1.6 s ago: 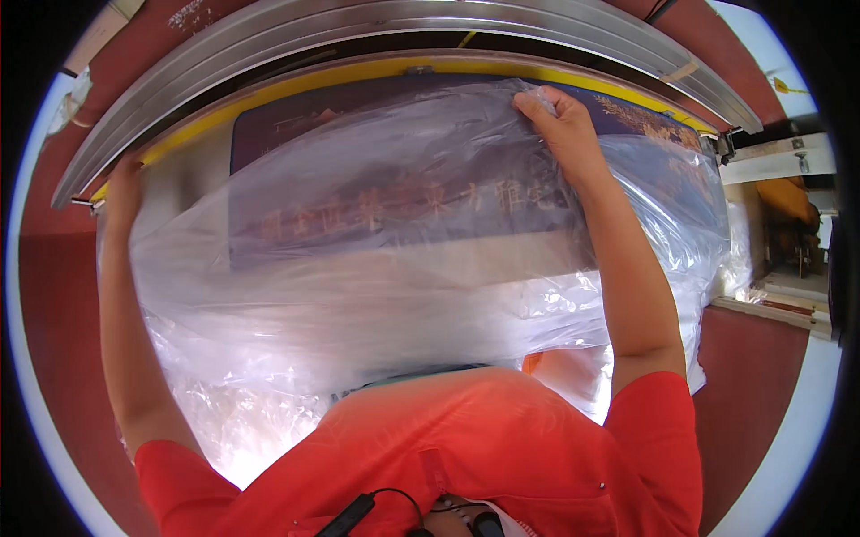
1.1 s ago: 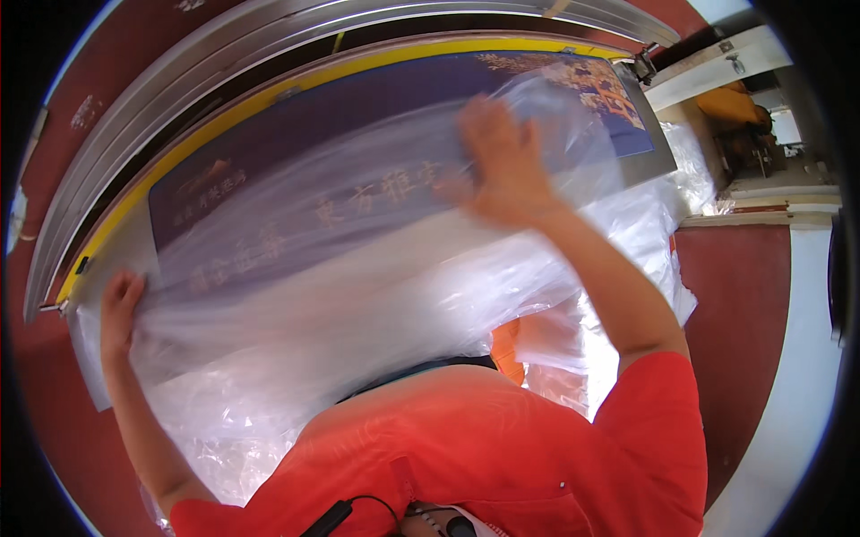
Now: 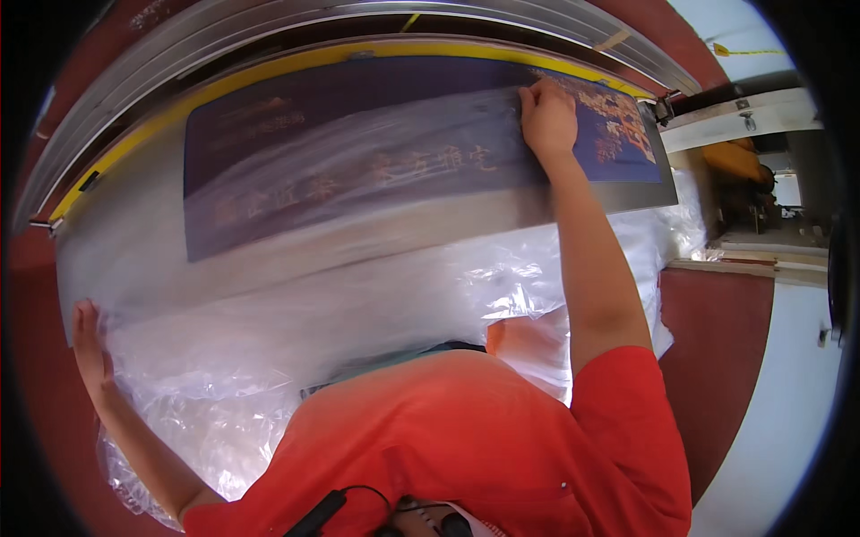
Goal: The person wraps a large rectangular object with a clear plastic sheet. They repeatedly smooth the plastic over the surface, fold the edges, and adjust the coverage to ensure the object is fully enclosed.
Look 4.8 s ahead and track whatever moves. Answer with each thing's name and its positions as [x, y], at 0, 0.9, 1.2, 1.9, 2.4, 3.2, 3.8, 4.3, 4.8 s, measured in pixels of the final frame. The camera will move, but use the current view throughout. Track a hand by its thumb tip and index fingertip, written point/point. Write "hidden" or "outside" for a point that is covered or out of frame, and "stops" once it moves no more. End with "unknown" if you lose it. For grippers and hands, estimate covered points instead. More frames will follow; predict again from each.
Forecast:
clear plastic sheet: [343, 268] [344, 199] [337, 199] [284, 252] [383, 282] [374, 288] [381, 303] [347, 326] [474, 243]
left hand: [79, 314]/[83, 304] [90, 168]/[100, 168] [89, 170]/[101, 167] [96, 339]/[97, 353] unknown
right hand: [528, 88]/[542, 91] [557, 57]/[546, 64] [553, 55]/[538, 61] [389, 280]/[387, 255] [740, 148]/[760, 136] [324, 331]/[307, 314] [498, 89]/[526, 63] [475, 404]/[453, 381] [747, 226]/[777, 204]

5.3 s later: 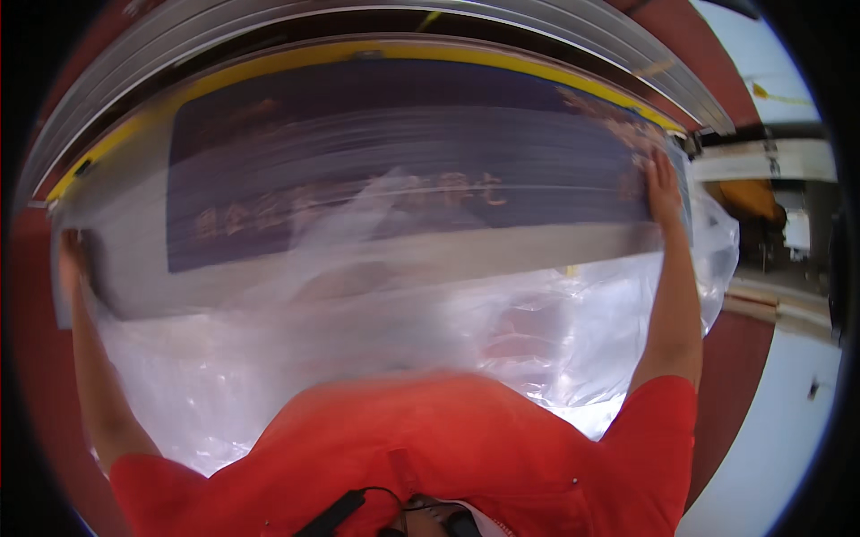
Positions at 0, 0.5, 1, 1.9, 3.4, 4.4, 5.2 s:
clear plastic sheet: [390, 255] [253, 322] [236, 316] [434, 310] [390, 274] [366, 202] [346, 226]
left hand: [78, 229]/[75, 221] [82, 210]/[85, 221] [86, 212]/[88, 219] [84, 207]/[82, 214] [41, 309]/[50, 296] [82, 159]/[83, 175] [45, 222]/[47, 219]
right hand: [644, 176]/[653, 155] [462, 124]/[459, 97] [277, 301]/[279, 272] [776, 293]/[783, 296] [607, 153]/[615, 144] [626, 96]/[630, 113] [574, 87]/[571, 92]

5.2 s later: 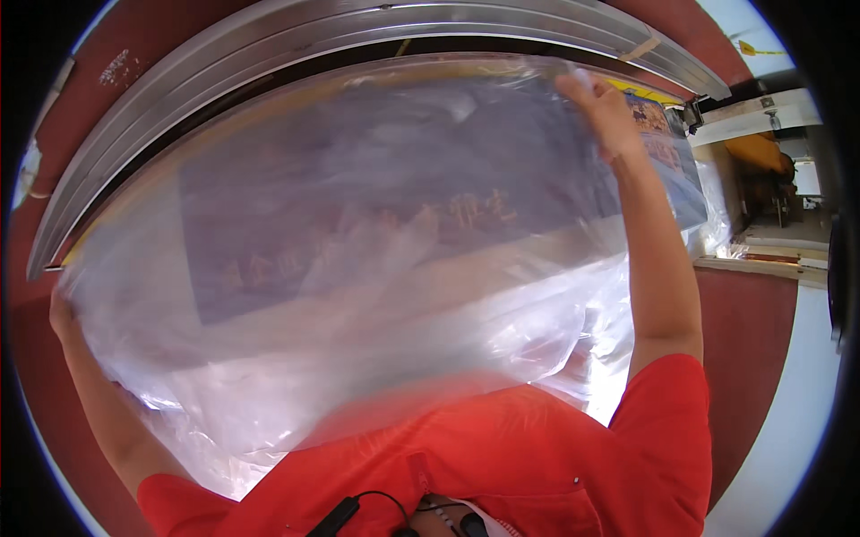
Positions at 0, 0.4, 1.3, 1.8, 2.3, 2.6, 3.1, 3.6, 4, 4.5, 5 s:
clear plastic sheet: [363, 255] [408, 260] [420, 345] [422, 285] [319, 333] [295, 330] [296, 321] [323, 375] [392, 350] [414, 329] [449, 337]
left hand: [65, 287]/[67, 283] [305, 99]/[297, 91] [94, 332]/[91, 332] [97, 278]/[93, 278] [104, 273]/[100, 275] [96, 286]/[98, 290] [102, 292]/[101, 293] [106, 274]/[101, 272] [96, 268]/[92, 271] [95, 263]/[90, 266] [95, 274]/[92, 277]
right hand: [566, 81]/[564, 85] [532, 103]/[524, 104] [657, 263]/[649, 246] [672, 198]/[684, 175] [641, 139]/[647, 119] [317, 416]/[305, 375] [241, 469]/[250, 464] [705, 295]/[694, 285] [639, 368]/[627, 346] [706, 309]/[702, 294] [799, 237]/[800, 237]

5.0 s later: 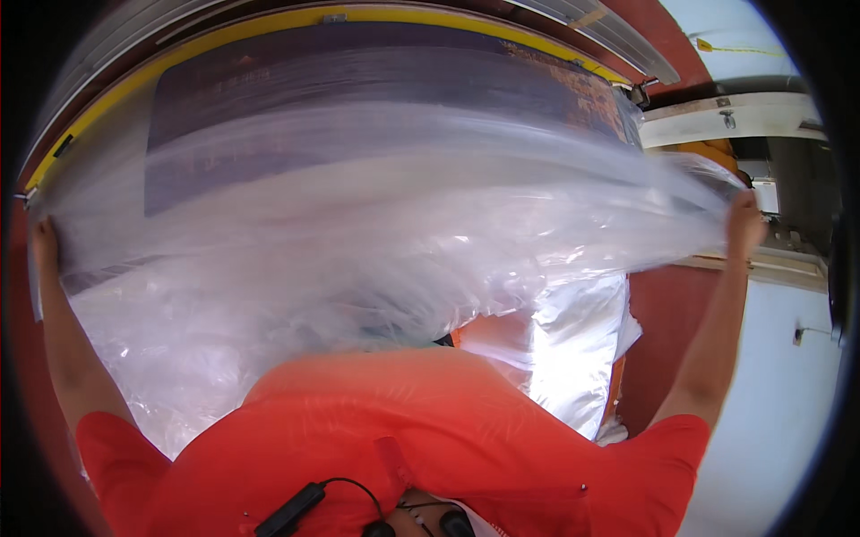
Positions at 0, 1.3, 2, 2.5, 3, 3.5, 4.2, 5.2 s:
clear plastic sheet: [390, 228] [339, 167] [313, 154] [317, 167] [344, 180] [380, 198] [417, 150] [322, 215]
right hand: [740, 190]/[741, 192] [571, 59]/[565, 63] [574, 52]/[575, 65] [554, 40]/[551, 47] [477, 53]/[473, 55] [429, 103]/[438, 99] [735, 152]/[763, 141] [551, 150]/[537, 141]

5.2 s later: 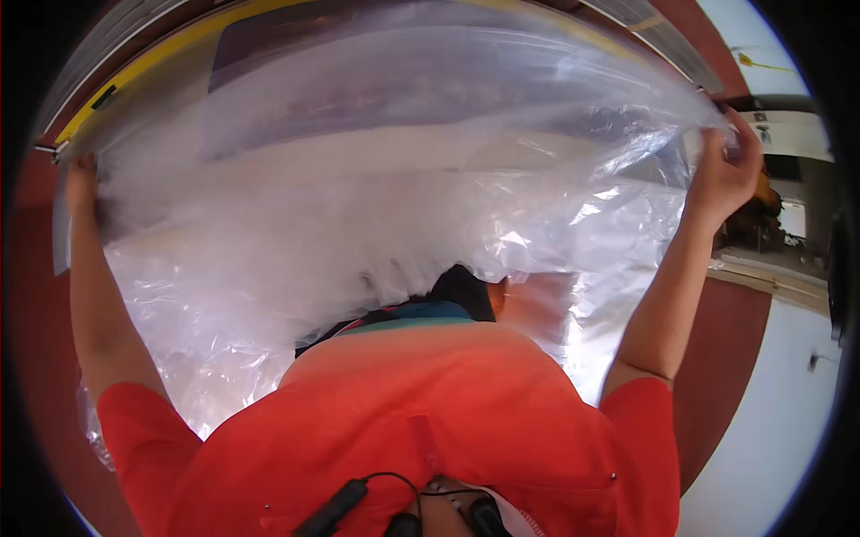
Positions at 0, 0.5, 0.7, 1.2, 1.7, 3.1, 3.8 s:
clear plastic sheet: [390, 181] [409, 194] [398, 194] [388, 217] [406, 189] [401, 128] [464, 168]
left hand: [88, 154]/[81, 160] [88, 156]/[84, 163] [84, 164]/[82, 171] [77, 185]/[76, 194] [52, 212]/[55, 210] [77, 116]/[83, 113] [226, 53]/[223, 52]
right hand: [625, 142]/[612, 133] [665, 167]/[663, 168] [640, 146]/[648, 134] unknown

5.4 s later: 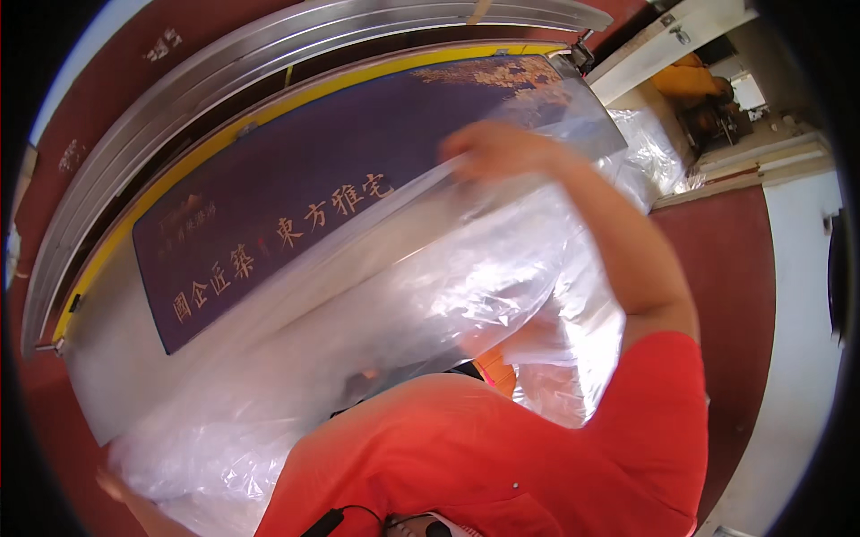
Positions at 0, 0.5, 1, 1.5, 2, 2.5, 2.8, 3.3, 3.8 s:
clear plastic sheet: [363, 315] [384, 232] [283, 315] [260, 352] [244, 342] [252, 385] [316, 384] [321, 296] [312, 303]
left hand: [89, 437]/[88, 436] [74, 322]/[68, 320] [82, 367]/[75, 369] [79, 357]/[84, 359] [80, 343]/[81, 341] [77, 346]/[77, 349] [79, 346]/[78, 347] [80, 345]/[80, 350] [82, 362]/[84, 369]
right hand: [475, 169]/[465, 150] [590, 129]/[592, 98] [554, 105]/[546, 84] [286, 314]/[229, 300] [168, 468]/[167, 447] [621, 191]/[616, 196] [672, 191]/[668, 188] [717, 107]/[734, 69] [510, 112]/[527, 91]

